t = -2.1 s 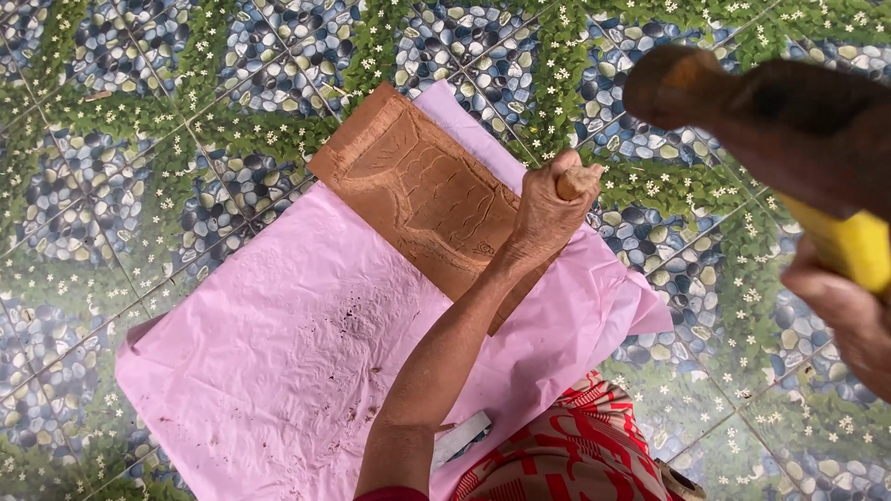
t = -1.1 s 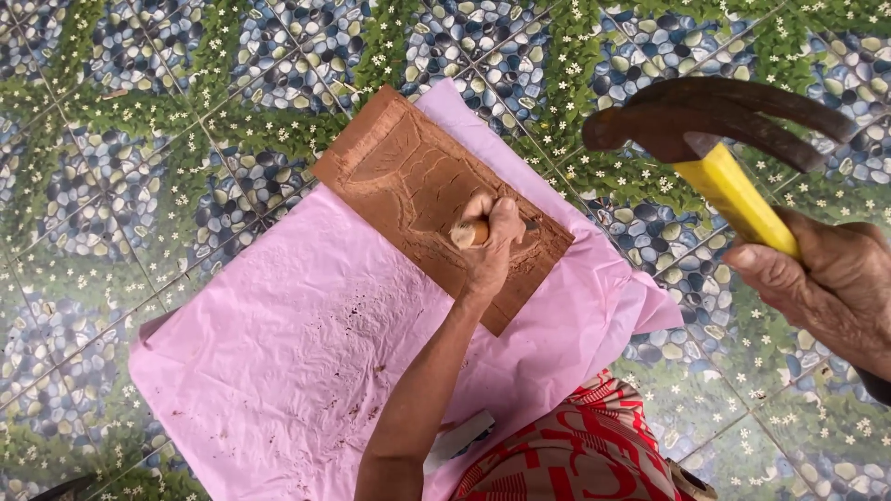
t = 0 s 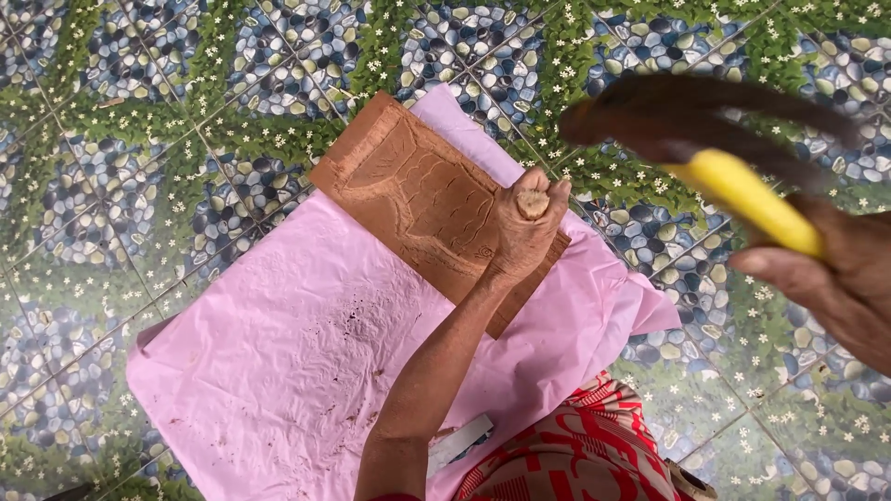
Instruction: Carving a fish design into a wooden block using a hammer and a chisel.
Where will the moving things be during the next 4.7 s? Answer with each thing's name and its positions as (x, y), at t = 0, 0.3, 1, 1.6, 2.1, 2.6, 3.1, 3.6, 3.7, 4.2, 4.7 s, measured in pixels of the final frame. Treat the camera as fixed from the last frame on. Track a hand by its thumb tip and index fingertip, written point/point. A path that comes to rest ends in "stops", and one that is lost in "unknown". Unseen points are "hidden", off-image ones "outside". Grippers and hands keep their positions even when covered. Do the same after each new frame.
claw hammer with yellow and black handle: (773, 216) (714, 265) (775, 257) (538, 355) (439, 364) stops
wooden-handled chisel: (530, 207) (525, 214) (455, 240) (358, 313) (347, 356) (383, 330) (404, 306) (410, 276) (405, 271) (376, 263) (377, 197)
wooden block with fish carving: (437, 209) (437, 209) (437, 209) (437, 209) (437, 209) (437, 209) (433, 210) (436, 211) (438, 210) (436, 208) (464, 196)
left hand: (567, 183)/(545, 206) (563, 195)/(548, 198) (488, 218)/(476, 229) (391, 289)/(371, 302) (371, 328)/(364, 334) (411, 337)/(400, 299) (432, 307)/(417, 254) (435, 274)/(427, 253) (430, 271)/(412, 246) (406, 237)/(396, 238) (407, 212)/(404, 203)
right hand: (752, 266)/(756, 251) (696, 301)/(697, 267) (737, 288)/(742, 288) (516, 372)/(531, 345) (432, 375)/(430, 352) (448, 378)/(449, 353) (519, 233)/(520, 196) (524, 197)/(521, 195) (523, 196)/(519, 194) (511, 194)/(508, 191) (500, 278)/(496, 252)

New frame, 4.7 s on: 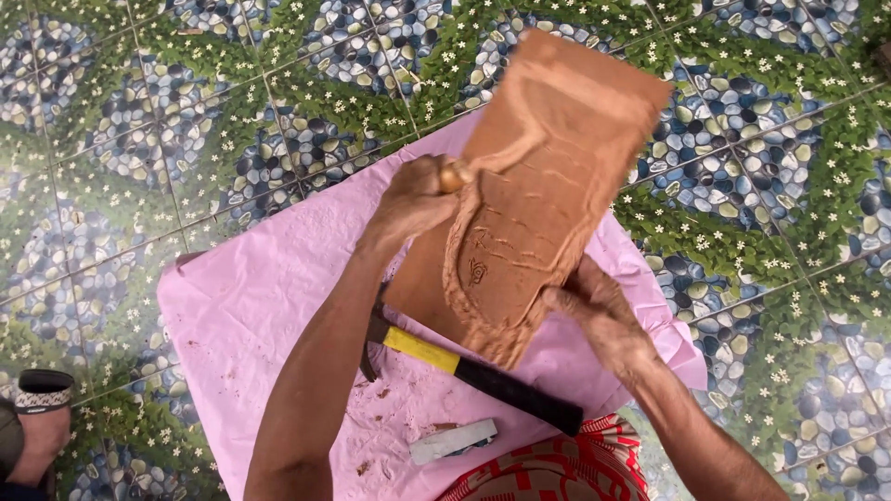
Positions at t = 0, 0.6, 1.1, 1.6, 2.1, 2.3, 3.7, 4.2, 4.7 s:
claw hammer with yellow and black handle: (457, 366) (457, 366) (457, 366) (457, 366) (452, 371) (447, 394) (574, 309) (564, 308) (564, 308)
wooden-handled chisel: (437, 182) (471, 207) (467, 214) (456, 224) (379, 270) (359, 287) (428, 366) (428, 380) (384, 361)
wooden block with fish carving: (529, 202) (544, 249) (541, 251) (532, 248) (525, 252) stops
left hand: (463, 204)/(461, 194) (506, 204)/(510, 200) (504, 224)/(500, 217) (497, 232)/(491, 216) (423, 278)/(422, 249) (403, 275)/(399, 247) (457, 381)/(469, 320) (467, 383)/(471, 339) (427, 331)/(429, 324)
right hand: (545, 290)/(544, 264) (510, 323)/(514, 308) (509, 330)/(499, 323) (500, 350)/(495, 330) (472, 395)/(470, 364) (470, 411)/(465, 387) (584, 335)/(603, 309) (529, 349)/(519, 319) (516, 362)/(507, 355)

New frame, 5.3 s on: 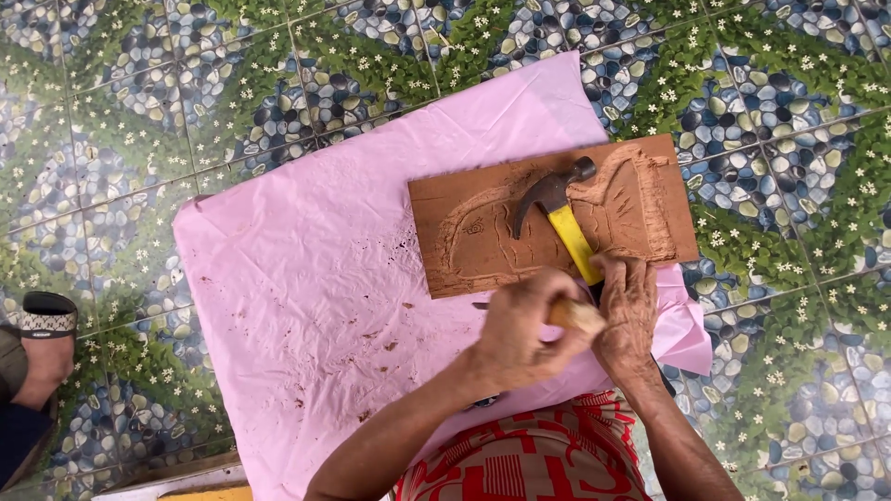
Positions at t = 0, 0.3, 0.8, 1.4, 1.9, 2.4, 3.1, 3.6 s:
wooden-handled chisel: (548, 313) (575, 331) (578, 316) (582, 310) (532, 223) (484, 203) (298, 294) (200, 394)
left hand: (592, 317)/(575, 301) (630, 333)/(614, 324) (634, 319)/(620, 316) (644, 332)/(629, 304) (552, 183)/(556, 187) (468, 137)/(501, 154) (326, 267)/(317, 265) (223, 374)/(221, 390)
right hand: (588, 289)/(598, 263) (573, 274)/(599, 253) (575, 271)/(599, 247) (574, 272)/(600, 254) (579, 274)/(604, 254) stops

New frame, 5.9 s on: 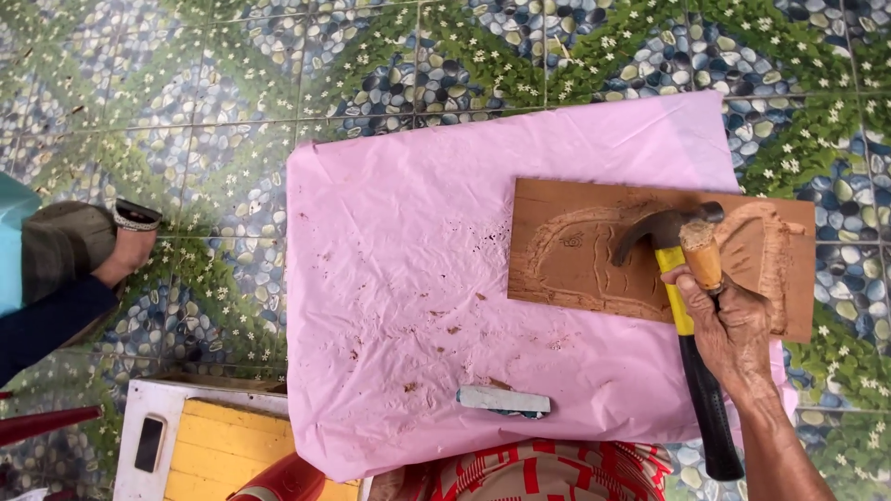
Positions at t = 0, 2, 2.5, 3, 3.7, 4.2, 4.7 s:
wooden-handled chisel: (714, 285) (756, 305) (822, 299) (830, 225) (717, 144) (715, 133) (736, 127)
right hand: (687, 281)/(669, 283) (731, 297)/(718, 294) (798, 283)/(780, 282) (807, 219)/(794, 217) (707, 159)/(714, 126) (687, 131)/(701, 136) (700, 121)/(711, 140)

